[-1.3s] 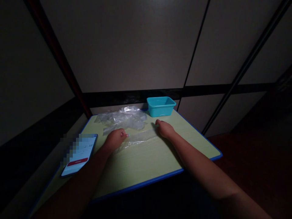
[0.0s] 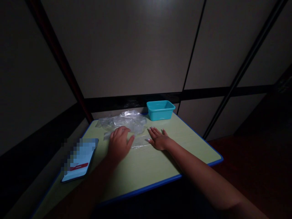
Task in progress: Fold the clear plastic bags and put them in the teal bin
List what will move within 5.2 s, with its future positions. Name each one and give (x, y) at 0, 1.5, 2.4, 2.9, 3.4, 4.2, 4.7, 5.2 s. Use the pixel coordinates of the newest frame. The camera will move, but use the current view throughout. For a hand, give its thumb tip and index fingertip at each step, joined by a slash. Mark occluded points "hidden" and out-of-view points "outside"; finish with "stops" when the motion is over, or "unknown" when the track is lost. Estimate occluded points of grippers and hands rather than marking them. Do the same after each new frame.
left hand: (132, 136)/(131, 133) (152, 150)/(144, 139) (147, 148)/(144, 139) (147, 149)/(140, 138) (137, 142)/(135, 136) (131, 145)/(128, 144) (132, 145)/(130, 144) (129, 144)/(127, 144)

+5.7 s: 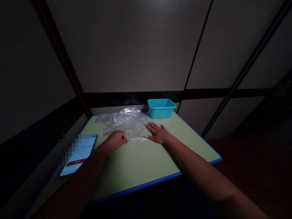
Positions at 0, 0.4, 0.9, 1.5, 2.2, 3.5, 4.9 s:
clear plastic bag: (138, 137) (145, 138) (147, 137) (144, 139) (143, 137) stops
left hand: (128, 140)/(126, 141) (151, 148)/(146, 135) (152, 148)/(149, 135) (149, 147)/(141, 135) (145, 145)/(140, 132) (140, 140)/(135, 130) (135, 142)/(132, 131)
right hand: (146, 137)/(147, 124) (145, 134)/(145, 124) (150, 132)/(151, 123) (148, 133)/(149, 125) (149, 131)/(150, 122) (157, 130)/(157, 122) (154, 135)/(150, 124)

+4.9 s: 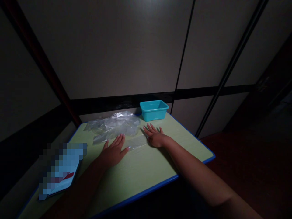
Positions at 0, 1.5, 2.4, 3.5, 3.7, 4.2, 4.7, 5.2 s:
left hand: (128, 148)/(124, 137) (134, 154)/(137, 146) (131, 147)/(133, 142) (135, 155)/(138, 142) (135, 155)/(138, 143) (136, 156)/(138, 141) (134, 153)/(133, 138) (133, 154)/(132, 140)
right hand: (148, 139)/(143, 127) (151, 129)/(154, 128) (149, 129)/(154, 128) (152, 128)/(157, 131) (151, 129)/(156, 132) (154, 126)/(157, 126) (148, 129)/(149, 124) (145, 136)/(147, 127)

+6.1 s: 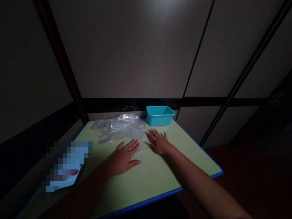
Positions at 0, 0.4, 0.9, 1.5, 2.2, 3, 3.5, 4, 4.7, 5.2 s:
left hand: (139, 161)/(141, 145) (133, 152)/(134, 141) (133, 150)/(133, 136) (135, 151)/(138, 147) (136, 153)/(138, 152) (135, 152)/(137, 151) (135, 153)/(138, 151) (134, 152)/(136, 151) (135, 155)/(138, 151) (135, 157)/(140, 148)
right hand: (147, 142)/(148, 132) (146, 146)/(146, 133) (158, 137)/(157, 129) (156, 134)/(158, 131) (153, 137)/(156, 135) (152, 139)/(155, 135) (158, 131)/(159, 134) (156, 139)/(158, 137) (155, 138)/(156, 135) (154, 131)/(155, 134)

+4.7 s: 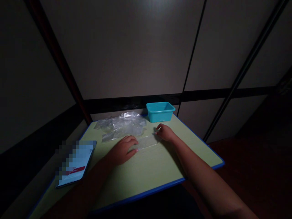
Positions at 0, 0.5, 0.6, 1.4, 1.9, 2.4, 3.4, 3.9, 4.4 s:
left hand: (136, 150)/(139, 146) (137, 152)/(141, 144) (137, 154)/(141, 144) (137, 156)/(141, 143) (136, 152)/(140, 141) (136, 152)/(139, 140) (134, 145)/(136, 133) (136, 146)/(138, 141) (129, 137)/(123, 141)
right hand: (155, 134)/(156, 131) (154, 128)/(155, 130) (155, 129)/(156, 130) (155, 131)/(155, 129) (155, 132)/(155, 129) (155, 131)/(155, 129) (156, 129)/(154, 130) stops

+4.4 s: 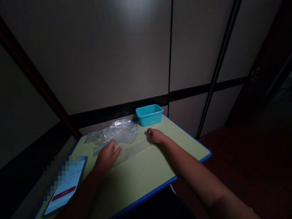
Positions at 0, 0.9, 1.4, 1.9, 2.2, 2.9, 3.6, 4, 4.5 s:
left hand: (120, 147)/(115, 152) (123, 152)/(118, 157) (124, 153)/(120, 158) (120, 152)/(119, 153) (123, 152)/(117, 155) (125, 154)/(118, 159) (120, 149)/(116, 156) (120, 150)/(116, 156) (122, 150)/(119, 157)

